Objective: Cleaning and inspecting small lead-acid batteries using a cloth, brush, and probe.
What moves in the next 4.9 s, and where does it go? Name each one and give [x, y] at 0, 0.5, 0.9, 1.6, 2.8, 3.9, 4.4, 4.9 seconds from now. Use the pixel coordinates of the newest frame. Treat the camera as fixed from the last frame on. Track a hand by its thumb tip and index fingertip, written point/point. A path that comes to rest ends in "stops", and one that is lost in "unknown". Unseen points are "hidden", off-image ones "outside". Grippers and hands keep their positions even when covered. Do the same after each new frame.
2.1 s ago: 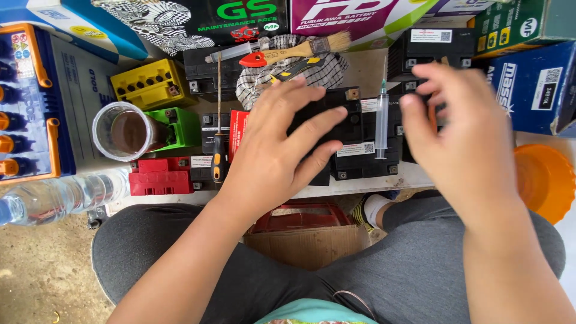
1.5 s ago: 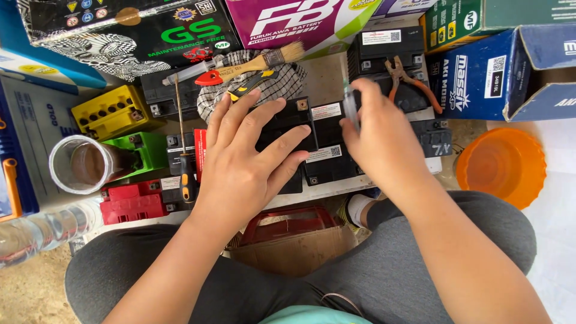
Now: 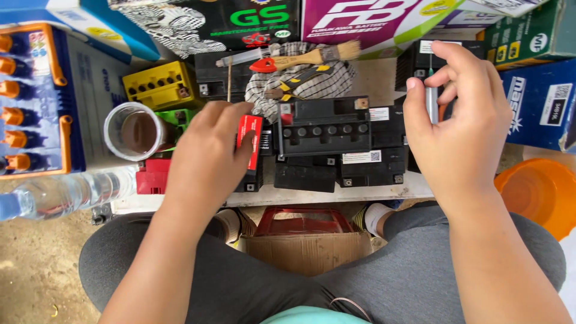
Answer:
red battery cover strip: [250, 140] [262, 136] [266, 133] [323, 141] [328, 133] stops
left hand: [246, 138]/[249, 103] [265, 153]/[259, 100] [262, 156]/[269, 91] [306, 150]/[327, 105] [292, 132]/[295, 110] [290, 123]/[287, 83] [295, 118]/[296, 90] [313, 123]/[291, 85]
right hand: [420, 80]/[432, 51] [369, 83]/[376, 50] [366, 79]/[374, 45] [337, 134]/[341, 92] [363, 126]/[358, 108] [362, 124]/[371, 82] [358, 116]/[348, 93] [350, 111]/[342, 90]

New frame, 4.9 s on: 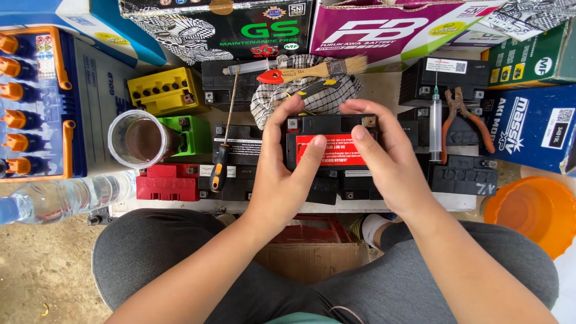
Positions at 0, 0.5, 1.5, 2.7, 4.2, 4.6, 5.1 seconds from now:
small black battery with six filler holes: [331, 139] [332, 138] [326, 135] [349, 134] [380, 85] [368, 85] [360, 84]
red battery cover strip: [335, 149] [333, 149] [329, 149] [354, 142] [383, 90] [370, 90] [363, 88]
left hand: [318, 141]/[297, 101] [295, 146]/[298, 105] [299, 135]/[301, 113] [302, 150]/[300, 91] [311, 119]/[295, 84] stops
right hand: [355, 129]/[348, 107] [367, 129]/[354, 100] [349, 110]/[335, 98] [337, 172]/[341, 99] [374, 117]/[381, 57] [367, 113]/[371, 59] [367, 110]/[363, 63]

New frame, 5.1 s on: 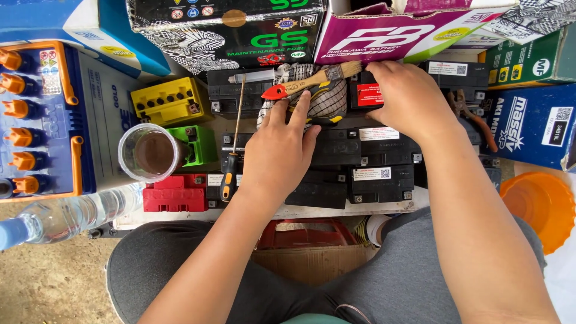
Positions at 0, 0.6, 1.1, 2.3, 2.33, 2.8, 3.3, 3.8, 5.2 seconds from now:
small black battery with six filler holes: [367, 91] [387, 101] stops
red battery cover strip: [370, 95] [390, 106] stops
wooden paintbrush with red tip: [311, 82] [299, 83] [310, 81] [298, 65] [298, 66] [314, 68] [335, 75] hidden [299, 76]
black and white checkered cloth: [311, 97] [311, 103] [300, 101] [308, 107] [308, 108] [342, 102] [334, 105] [325, 104] [448, 65]
yellow and black pliers: [319, 102] [319, 102] [307, 109] [335, 107] [335, 107] [391, 74] [377, 79] [369, 91] hidden
left hand: [317, 128]/[304, 93] [291, 125]/[291, 96] [261, 115]/[278, 89] [239, 96]/[244, 73] [241, 95]/[246, 72] [247, 102]/[255, 84] [281, 117]/[289, 106] [288, 127]/[286, 144] [245, 128]/[253, 103]
right hand: [373, 115]/[368, 69] [323, 125]/[312, 81] [315, 123]/[310, 87] [363, 96]/[336, 78] [363, 96]/[337, 77] [400, 76]/[385, 60] [389, 81]/[381, 64] [380, 85]/[359, 81] [492, 51]/[476, 11]

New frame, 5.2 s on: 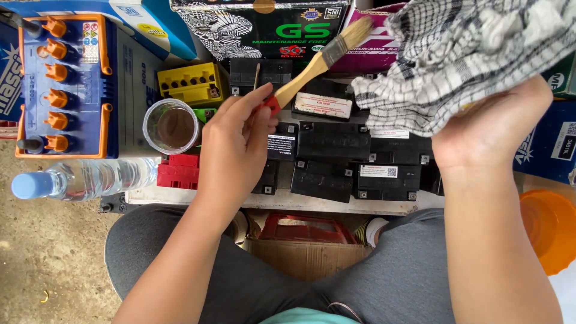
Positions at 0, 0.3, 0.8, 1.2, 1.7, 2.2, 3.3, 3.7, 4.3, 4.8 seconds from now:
wooden paintbrush with red tip: [317, 66] [299, 89] [258, 108] [258, 103] [266, 102] stops
black and white checkered cloth: [459, 63] [428, 69] [335, 99] [323, 103] [311, 95] [239, 84] [269, 75] [282, 75] [362, 133] [360, 134]
yellow and black pliers: hidden [427, 109] [371, 92] [358, 97] [343, 97] [321, 76] hidden hidden [278, 94] [278, 94]
left hand: [262, 109]/[271, 87] [273, 139]/[277, 121] [266, 152]/[272, 135] [273, 152]/[267, 128] [300, 165]/[263, 111] [219, 117]/[210, 93] [244, 119]/[241, 94] [252, 118]/[249, 93] [341, 155]/[351, 142] [349, 156]/[345, 153]
right hand: [502, 52]/[490, 14] [447, 79]/[438, 52] [372, 110]/[364, 100] [359, 115]/[351, 98] [344, 115]/[339, 107] [328, 92]/[313, 94] [293, 110]/[293, 115] [303, 106]/[302, 89] [476, 167]/[501, 147] [453, 209]/[510, 164]

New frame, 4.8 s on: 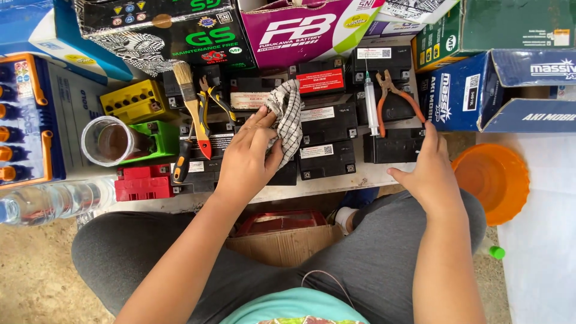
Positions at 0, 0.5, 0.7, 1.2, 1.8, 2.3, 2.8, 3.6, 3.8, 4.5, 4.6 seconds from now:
black and white checkered cloth: [284, 119] [285, 115] [286, 117] [284, 121] [279, 127] [156, 134] [170, 135] [323, 127] [383, 104] [286, 116] [280, 116]
small black battery marked 7X: [398, 146] [396, 146] [396, 146] [394, 151] [404, 185] [317, 146] [264, 125] [245, 113] [245, 113] [257, 125] [254, 125]
left hand: [280, 140]/[273, 138] [273, 142]/[295, 117] [282, 143]/[295, 117] [290, 143]/[296, 117] [256, 147]/[270, 130] [107, 164]/[103, 142] [125, 166]/[125, 140] [257, 168]/[276, 125] [253, 157]/[227, 86] [256, 160]/[216, 66] [255, 161]/[215, 67]
right hand: [390, 173]/[429, 123] [392, 169]/[418, 130] [394, 169]/[414, 127] [385, 173]/[402, 135] [392, 204]/[413, 168] [312, 174]/[325, 118] [262, 156]/[262, 99] [301, 141]/[339, 87] [367, 90]/[410, 50] [267, 129]/[267, 106] [260, 128]/[265, 105]

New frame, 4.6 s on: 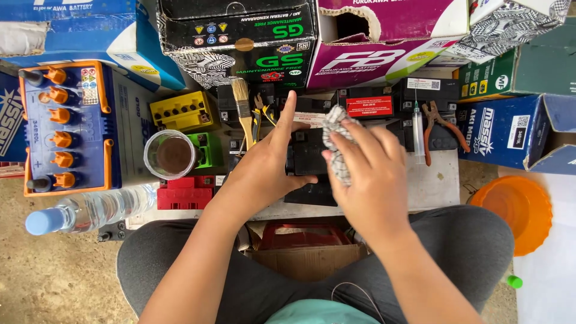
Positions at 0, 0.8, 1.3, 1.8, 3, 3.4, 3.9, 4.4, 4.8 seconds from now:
clear syringe with needle: [418, 131] [418, 131] [418, 131] hidden hidden [423, 130] [424, 107] [411, 110] [411, 110]
black and white checkered cloth: [338, 142] [442, 167] [382, 110] [420, 80] [379, 91] stops
left hand: [312, 185]/[290, 93] [291, 181]/[286, 95] [250, 136]/[247, 105] [245, 137]/[241, 112] [241, 147]/[239, 100] [238, 147]/[234, 95] [245, 139]/[229, 94] [248, 134]/[227, 95] [245, 138]/[227, 90]
right hand: [326, 155]/[334, 134] [455, 162]/[474, 146] [374, 132]/[377, 108] [415, 90]/[434, 102] [403, 123]/[412, 110] [422, 137]/[428, 121] [417, 109]/[428, 97] [416, 107]/[439, 88] [417, 113]/[446, 87]

